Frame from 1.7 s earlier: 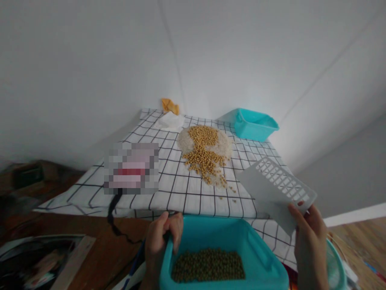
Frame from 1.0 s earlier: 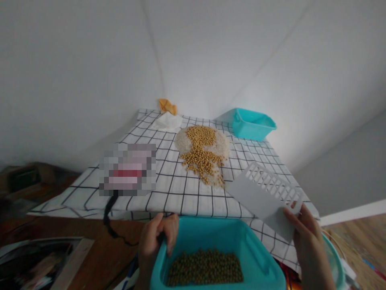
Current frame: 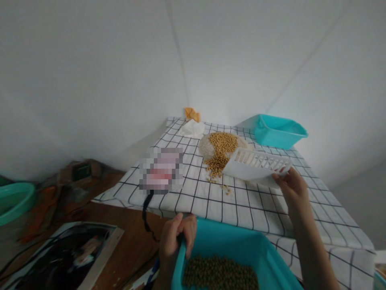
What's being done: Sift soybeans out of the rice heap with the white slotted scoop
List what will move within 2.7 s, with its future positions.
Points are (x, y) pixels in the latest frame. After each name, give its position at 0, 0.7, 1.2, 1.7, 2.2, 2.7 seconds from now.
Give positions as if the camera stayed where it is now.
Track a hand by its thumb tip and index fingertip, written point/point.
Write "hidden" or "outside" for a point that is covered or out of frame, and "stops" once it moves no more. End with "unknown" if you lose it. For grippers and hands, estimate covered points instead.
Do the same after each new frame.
white slotted scoop: (258, 167) (273, 188) (272, 191) (270, 192) (255, 192) (238, 186)
teal tub with soybeans: (229, 263) (223, 259) (223, 260) (222, 260) (218, 258) (215, 258)
right hand: (273, 176)/(274, 169) (292, 202)/(293, 197) (293, 206)/(295, 202) (289, 208)/(290, 205) (273, 204)/(272, 200) (257, 198)/(256, 192)

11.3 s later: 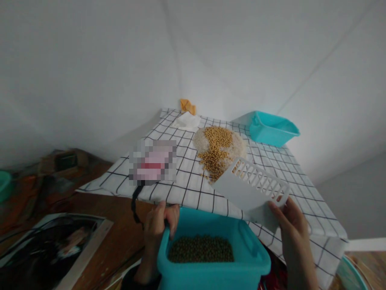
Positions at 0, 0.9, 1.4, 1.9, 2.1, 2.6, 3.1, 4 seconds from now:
white slotted scoop: (252, 190) (251, 182) (241, 186) (242, 186) (250, 183) (249, 182) (247, 181) (234, 171)
teal tub with soybeans: (211, 249) (206, 245) (203, 245) (202, 245) (203, 245) (203, 245) (204, 245) (203, 242)
left hand: (165, 202)/(171, 239) (158, 199)/(164, 238) (154, 200)/(162, 238) (153, 200)/(161, 238) (154, 199)/(162, 237) (155, 200)/(162, 237) (154, 200)/(162, 236) (155, 198)/(158, 236)
right hand: (270, 202)/(268, 196) (267, 195)/(268, 194) (257, 195)/(256, 190) (259, 195)/(259, 189) (261, 195)/(263, 192) (262, 195)/(264, 192) (259, 195)/(260, 191) (250, 182)/(249, 175)

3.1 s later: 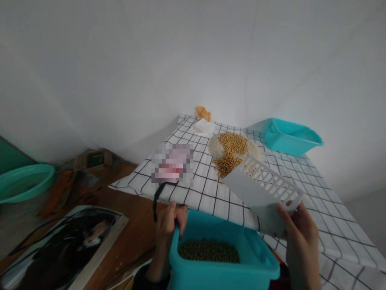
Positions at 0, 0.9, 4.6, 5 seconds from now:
white slotted scoop: (264, 190) (250, 178) (274, 192) (273, 192)
teal tub with soybeans: (220, 252) (219, 249) (227, 259) (226, 260)
left hand: (174, 201)/(180, 237) (174, 199)/(176, 236) (189, 198)/(187, 233) (189, 199)/(188, 235)
right hand: (279, 206)/(279, 203) (268, 191)/(267, 184) (293, 201)/(292, 192) (293, 201)/(292, 192)

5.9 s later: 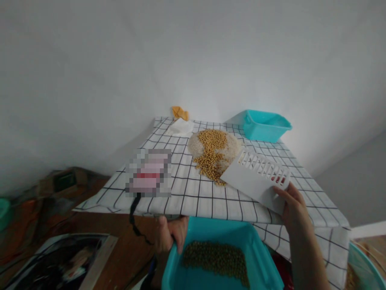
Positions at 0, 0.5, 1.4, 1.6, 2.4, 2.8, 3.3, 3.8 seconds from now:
white slotted scoop: (256, 179) (253, 180) (257, 179) (255, 181) (254, 181) (251, 181) stops
left hand: (160, 220)/(175, 256) (162, 224)/(176, 267) (160, 222)/(177, 259) stops

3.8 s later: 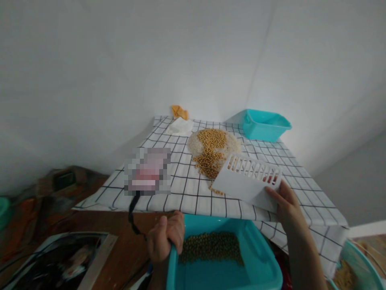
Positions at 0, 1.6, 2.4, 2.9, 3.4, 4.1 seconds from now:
white slotted scoop: (247, 180) (245, 186) (244, 188) (251, 178) (248, 180) (244, 178)
teal tub with soybeans: (221, 255) (219, 247) (220, 251) stops

